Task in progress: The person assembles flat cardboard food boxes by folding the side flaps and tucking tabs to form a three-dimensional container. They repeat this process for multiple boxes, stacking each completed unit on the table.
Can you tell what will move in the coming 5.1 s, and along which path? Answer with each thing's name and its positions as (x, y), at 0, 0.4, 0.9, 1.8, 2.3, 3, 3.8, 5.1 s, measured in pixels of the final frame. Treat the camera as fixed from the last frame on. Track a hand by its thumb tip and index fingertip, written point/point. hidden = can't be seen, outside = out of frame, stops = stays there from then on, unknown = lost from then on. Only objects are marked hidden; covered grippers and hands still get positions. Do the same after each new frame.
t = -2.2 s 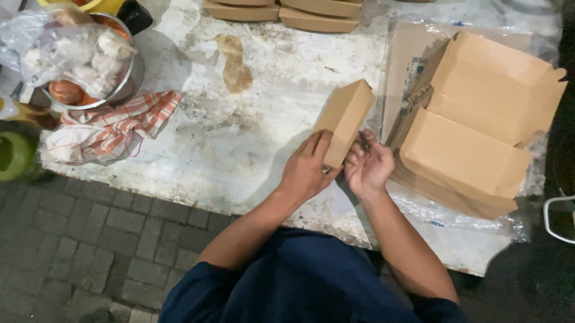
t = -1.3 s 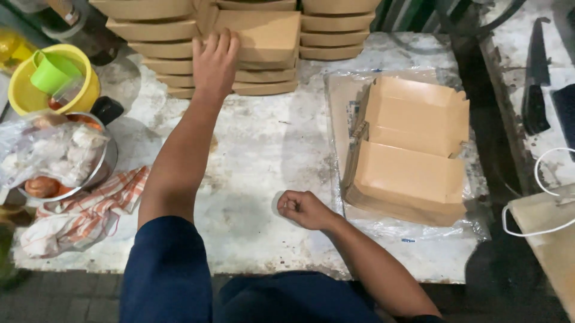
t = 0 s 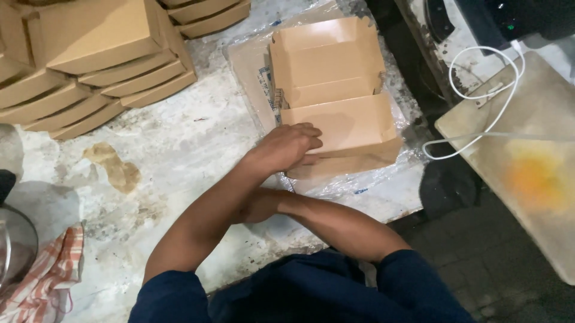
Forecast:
brown cardboard food box: (332, 94) (317, 84) (195, 170) (170, 175) (157, 183) (157, 187) (160, 190) (182, 160)
left hand: (319, 162)/(316, 151) (277, 132)/(274, 134) (189, 239)/(192, 239) (222, 214)/(222, 214) (218, 213)/(219, 210) (222, 211)/(221, 210) (229, 212)/(225, 207) (172, 223)/(141, 223)
right hand: (228, 217)/(227, 212) (218, 216)/(250, 215) (247, 151)/(227, 158) (226, 186)/(218, 172) (229, 201)/(215, 181) (223, 215)/(207, 186) (225, 215)/(209, 188) (248, 184)/(234, 160)

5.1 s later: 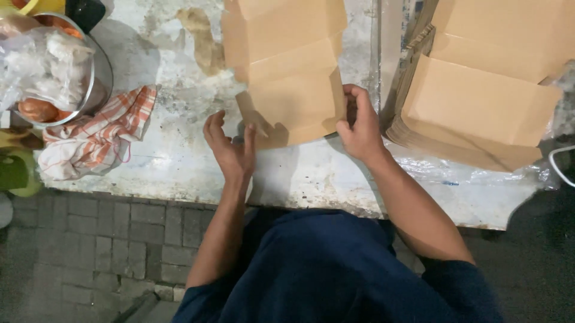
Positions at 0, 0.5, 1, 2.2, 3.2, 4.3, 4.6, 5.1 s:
brown cardboard food box: (289, 63) (299, 66) (309, 64) (308, 64) (291, 69) (283, 85) (297, 90) (318, 84)
left hand: (251, 126)/(224, 112) (284, 136)/(280, 126) (299, 138)/(291, 129) (302, 145)/(299, 141) (280, 133)/(273, 135) (264, 135)/(269, 121) (287, 141)/(273, 131) (292, 123)/(295, 123)
right hand: (344, 121)/(344, 88) (294, 153)/(297, 140) (308, 140)/(309, 134) (305, 146)/(308, 137) (322, 130)/(326, 106) (322, 126)/(321, 127) (317, 133)/(315, 130) (318, 134)/(312, 124)

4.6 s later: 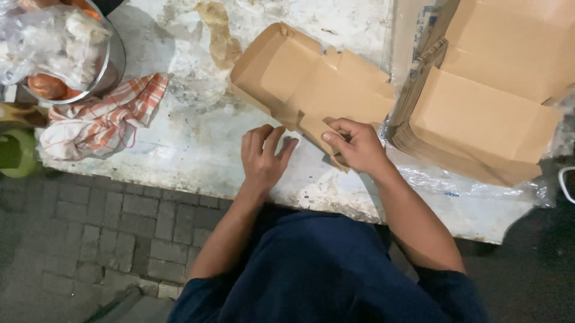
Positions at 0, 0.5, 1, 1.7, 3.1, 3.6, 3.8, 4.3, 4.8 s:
brown cardboard food box: (310, 90) (332, 84) (353, 88) (358, 88) (364, 75) (348, 87) (346, 79) (321, 59) (313, 69)
left hand: (297, 138)/(284, 128) (305, 120)/(308, 119) (316, 137)/(319, 134) (338, 169)/(345, 153) (323, 137)/(301, 121) (328, 142)/(291, 102) (301, 129)/(266, 100) (340, 134)/(331, 103) (295, 122)/(300, 115)
right hand: (326, 133)/(324, 131) (327, 134)/(322, 124) (327, 136)/(329, 119) (337, 123)/(342, 120) (325, 132)/(325, 130) (326, 139)/(331, 119) (337, 125)/(339, 114) (360, 105)/(391, 82) (354, 102)/(371, 81)

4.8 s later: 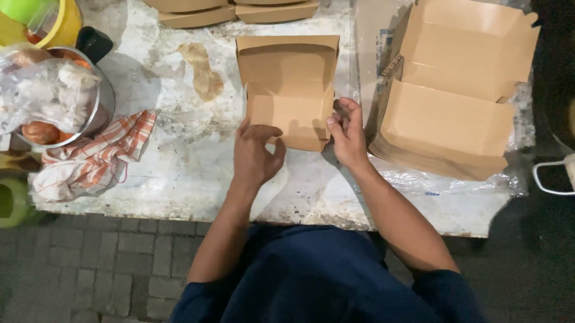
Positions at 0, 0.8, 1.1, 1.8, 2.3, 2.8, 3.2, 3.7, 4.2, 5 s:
brown cardboard food box: (289, 93) (260, 87) (272, 85) (274, 115) (277, 112) (285, 110) (295, 114) (297, 114) (288, 120) (277, 119)
left hand: (278, 142)/(282, 135) (300, 112)/(295, 100) (309, 121)/(310, 117) (306, 133)/(298, 128) (311, 138)/(300, 136) (316, 136)/(306, 140) (326, 134)/(318, 141) (328, 139)/(315, 133) (324, 145)/(309, 137) (317, 139)/(309, 160)
right hand: (331, 119)/(344, 99) (322, 132)/(319, 122) (320, 136)/(331, 138) (317, 138)/(328, 137) (317, 140)/(328, 137) (343, 130)/(337, 129) (344, 132)/(349, 136) (338, 136)/(349, 143) (334, 137)/(347, 144) (311, 159)/(327, 107)

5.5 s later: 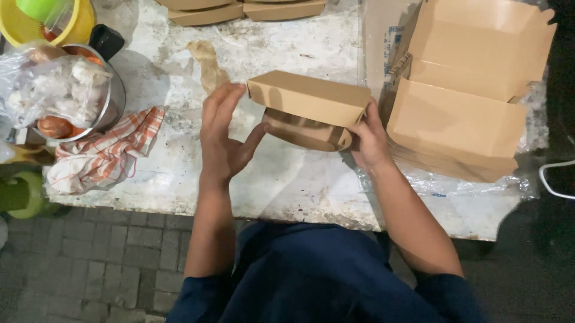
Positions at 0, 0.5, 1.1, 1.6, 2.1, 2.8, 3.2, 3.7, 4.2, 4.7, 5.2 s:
brown cardboard food box: (310, 109) (320, 95) (324, 113) (318, 103) (325, 103) (299, 91) outside outside stops
brown cardboard food box: (467, 87) (467, 87) (467, 87) (467, 87) (467, 87) (467, 87) (467, 87) (467, 87) (467, 87) (474, 82) (494, 64)
left hand: (267, 121)/(244, 84) (276, 128)/(269, 107) (307, 158)/(298, 118) (313, 152)/(295, 118) (321, 154)/(309, 125) (284, 142)/(271, 106) outside outside (403, 89)/(409, 66) (419, 154)/(436, 128) (442, 98)/(430, 100)
right hand: (348, 121)/(355, 92) (378, 107)/(365, 90) (348, 114)/(350, 110) (315, 149)/(317, 126) (325, 153)/(336, 101) (321, 163)/(339, 110) (306, 147)/(303, 128) (302, 150)/(298, 139) (301, 156)/(300, 147) (329, 152)/(333, 149) (316, 147)/(323, 149)

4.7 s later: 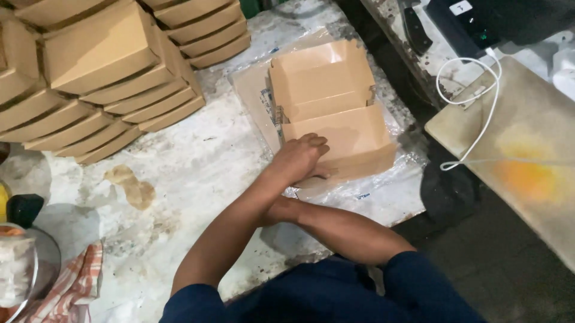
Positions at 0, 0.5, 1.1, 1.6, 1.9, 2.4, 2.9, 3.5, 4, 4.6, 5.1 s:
brown cardboard food box: (331, 109) (313, 106) (211, 184) (202, 183) (193, 194) (178, 209) (171, 215) (177, 215) (175, 210) (192, 184) (195, 184)
left hand: (326, 177)/(328, 151) (291, 143)/(289, 146) (238, 243)/(231, 232) (239, 244)/(240, 245) (240, 240)/(239, 238) (236, 230)/(233, 225) (237, 228)/(232, 222) (243, 229)/(233, 223) (237, 231)/(231, 224) (187, 245)/(167, 240) (215, 233)/(218, 236)
right hand: (260, 209)/(263, 205) (251, 209)/(258, 207) (236, 174)/(236, 178) (242, 204)/(233, 180) (240, 222)/(228, 203) (236, 226)/(221, 211) (228, 224)/(218, 211) (236, 225)/(222, 212) (233, 228)/(224, 211) (244, 199)/(232, 177) (230, 239)/(224, 228)

